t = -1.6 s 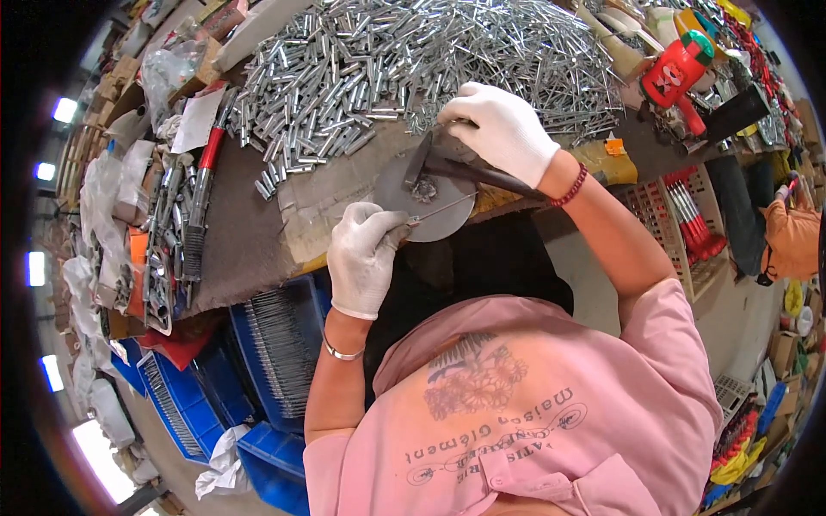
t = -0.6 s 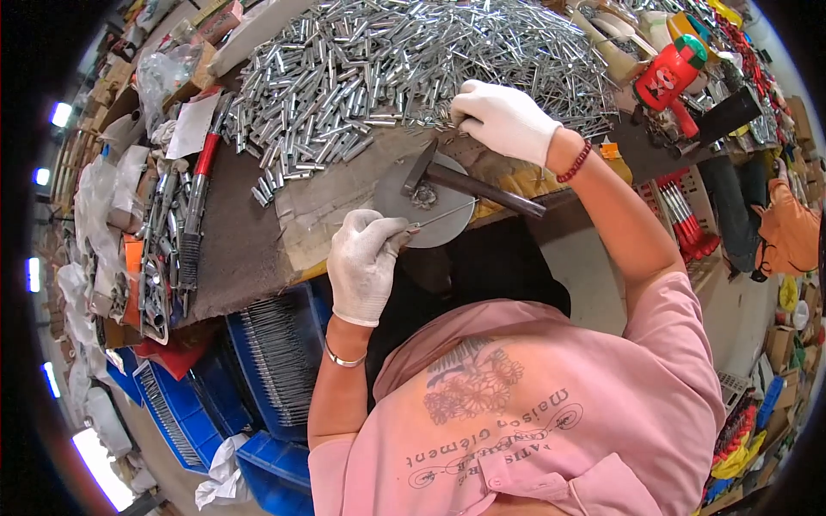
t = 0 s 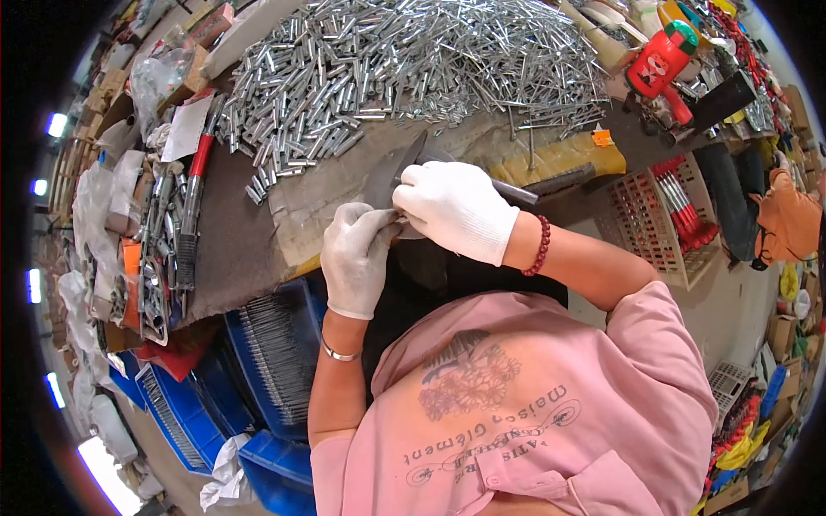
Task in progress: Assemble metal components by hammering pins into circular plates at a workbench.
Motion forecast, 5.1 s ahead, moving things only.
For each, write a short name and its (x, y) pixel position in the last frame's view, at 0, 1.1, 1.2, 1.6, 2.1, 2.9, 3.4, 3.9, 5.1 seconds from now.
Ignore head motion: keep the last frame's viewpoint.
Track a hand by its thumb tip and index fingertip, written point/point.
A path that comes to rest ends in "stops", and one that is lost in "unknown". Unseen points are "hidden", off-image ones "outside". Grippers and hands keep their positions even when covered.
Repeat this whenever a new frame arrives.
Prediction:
dark-handled hammer: (454, 168) (454, 168) (454, 168) (457, 168) (441, 193) (448, 169) stops
silver sleeve with thin rod: (400, 221) (405, 215) (405, 214) (420, 212) (414, 213) (409, 239) (317, 322) hidden hidden
left hand: (392, 227)/(392, 216) (399, 225)/(395, 216) (399, 225)/(396, 216) (398, 226)/(395, 217) (393, 228)/(391, 215) (401, 247)/(375, 217) (313, 327)/(300, 315) (292, 402)/(293, 402) (315, 200)/(310, 193)
right hand: (408, 215)/(414, 209) (420, 209)/(419, 204) (420, 211)/(419, 205) (481, 184)/(462, 154) (467, 214)/(433, 186) (442, 280)/(434, 262) (453, 269)/(429, 241) (446, 266)/(426, 250) (542, 140)/(541, 134)

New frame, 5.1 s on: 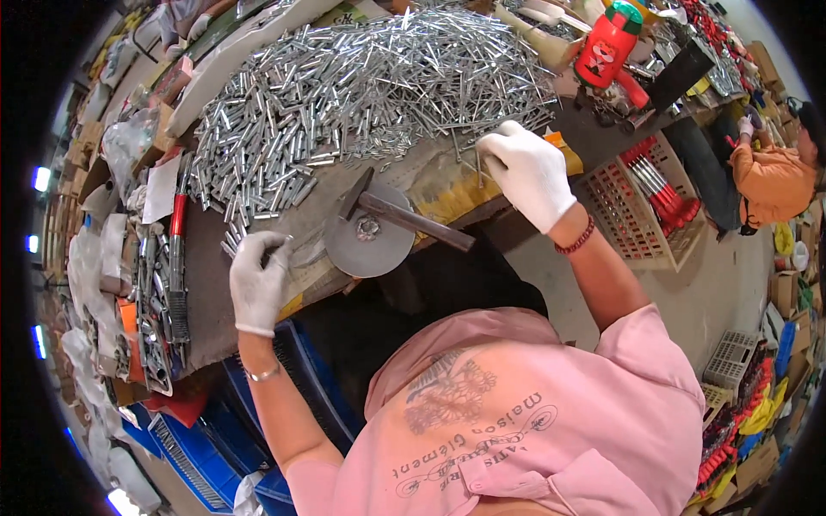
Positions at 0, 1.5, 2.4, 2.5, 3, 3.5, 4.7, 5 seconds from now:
dark-handled hammer: (400, 215) (400, 215) (400, 215) (400, 215) (400, 215) (400, 215) (379, 236) (385, 213)
silver metal sleeve: (284, 241) (357, 259) (358, 259) (358, 259) (360, 256) (349, 261) (358, 255) (358, 261)
thin metal rod: (479, 168) (369, 253) (390, 238) (390, 238) (372, 252) hidden (378, 240) (389, 239)
left hand: (284, 250)/(279, 244) (354, 266)/(347, 257) stops
right hand: (489, 155)/(488, 150) (379, 245)/(378, 242) (396, 160)/(394, 154) (392, 159)/(389, 154) (362, 240)/(322, 225) (358, 256)/(329, 244) (423, 247)/(382, 238) (415, 225)/(387, 205)

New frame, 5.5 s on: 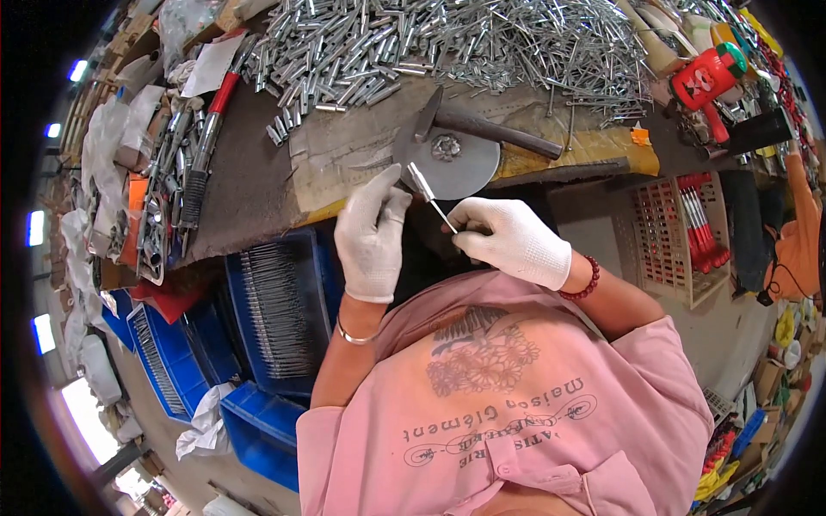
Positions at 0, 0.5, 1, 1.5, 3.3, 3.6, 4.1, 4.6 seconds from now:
silver metal sleeve: (421, 181) (366, 200) hidden hidden hidden hidden hidden hidden
thin metal rod: (443, 215) (398, 249) hidden hidden hidden hidden hidden hidden
silver metal sleeve: hidden hidden hidden hidden (308, 157) (398, 169) (417, 178) (419, 178)
thin metal rod: hidden hidden hidden hidden (553, 123) (527, 110) (440, 175) (439, 177)
left hand: (402, 198)/(393, 166) (378, 224)/(350, 196) (277, 362)/(271, 361) (265, 346)/(256, 351) (304, 161)/(306, 150) (390, 176)/(391, 166) (410, 188)/(408, 174) (409, 186)/(408, 173)
right hand: (461, 240)/(451, 230) (445, 257)/(423, 224) (463, 237)/(439, 214) (460, 244)/(445, 227) (572, 133)/(572, 129) (540, 119)/(541, 111) (463, 176)/(465, 170) (462, 178)/(462, 173)

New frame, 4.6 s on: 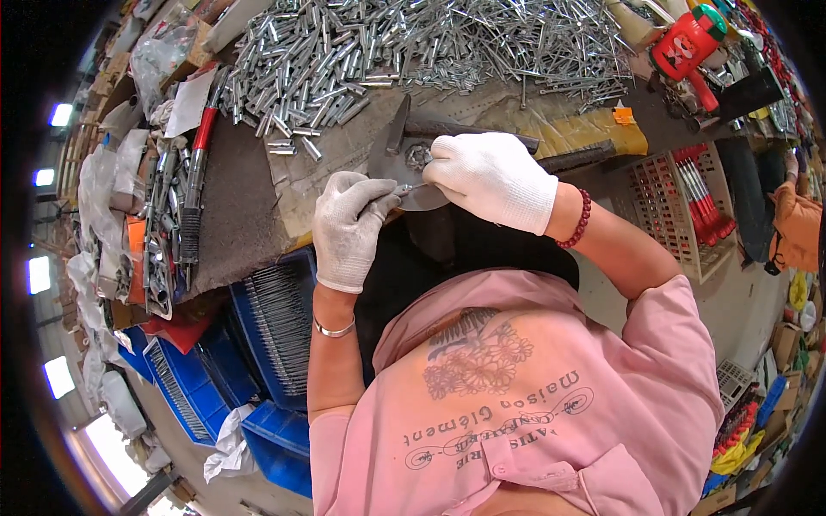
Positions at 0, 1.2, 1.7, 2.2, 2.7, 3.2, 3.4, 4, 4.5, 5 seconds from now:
dark-handled hammer: (447, 129) (447, 129) (447, 129) (444, 129) (450, 155) (439, 152) (444, 144) (448, 132) stops
thin metal rod: (421, 186) hidden hidden (445, 180) (444, 176) (441, 177) (435, 182) (428, 229) (443, 197) (448, 178)
left hand: (392, 198)/(389, 186) (403, 198)/(397, 189) (401, 200)/(398, 189) (405, 198)/(400, 189) (403, 200)/(398, 190) (403, 201)/(397, 191) (404, 203)/(398, 192) (402, 216)/(381, 184) (395, 202)/(392, 185) (393, 197)/(392, 189)
right hand: (443, 184)/(443, 179) (428, 172)/(423, 166) (420, 184)/(419, 176) (472, 142)/(453, 117) (498, 175)/(468, 157) (471, 177)/(438, 145) (464, 192)/(462, 173) (445, 252)/(435, 247) (469, 201)/(477, 196) (472, 137)/(459, 116)

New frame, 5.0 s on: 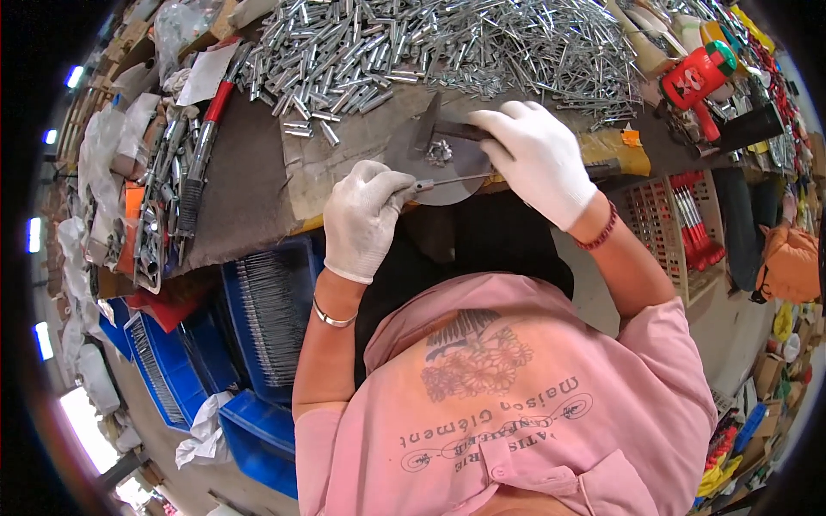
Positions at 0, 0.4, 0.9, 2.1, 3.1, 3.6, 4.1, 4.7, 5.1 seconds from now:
dark-handled hammer: (467, 132) (462, 171) (453, 186) (475, 139) stops
silver metal sleeve: (421, 186) (422, 184) (412, 187) (391, 202) hidden hidden hidden hidden hidden
thin metal rod: (462, 178) (448, 181) hidden (422, 243) hidden hidden hidden hidden hidden
silver metal sleeve: hidden hidden hidden hidden hidden hidden (333, 148) (413, 179) (414, 186)
thin metal rod: hidden hidden hidden hidden hidden hidden (540, 107) (439, 172) (432, 185)
left hand: (405, 190)/(406, 183) (408, 190)/(409, 182) (405, 190)/(408, 180) (407, 224)/(378, 194) (269, 371)/(265, 377) (273, 215)/(266, 206) (333, 156)/(334, 146) (407, 189)/(406, 181) (406, 196)/(403, 182)
right hand: (490, 141)/(480, 119) (510, 200)/(474, 174) (499, 211)/(455, 182) (437, 263)/(423, 242) (462, 235)/(446, 221) (456, 261)/(446, 260) (557, 127)/(553, 119) (464, 176)/(458, 171) (455, 189)/(456, 184)

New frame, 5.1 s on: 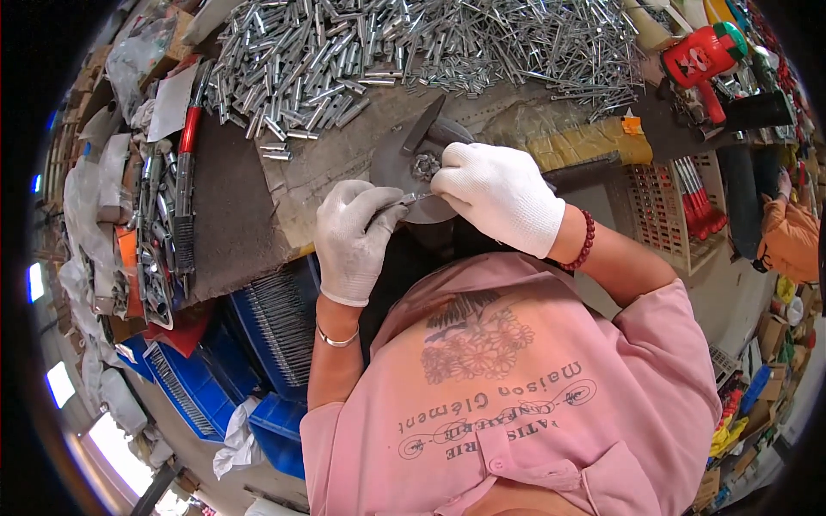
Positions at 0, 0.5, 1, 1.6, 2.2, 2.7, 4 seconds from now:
thin metal rod: (423, 195) (424, 199) (453, 191) hidden hidden (432, 192) (447, 181)
right hand: (448, 195)/(448, 190) (435, 199)/(435, 194) (471, 98)/(475, 98) (438, 204)/(435, 199) (439, 203)/(433, 196) (448, 203)/(435, 188) (487, 174)/(460, 141)

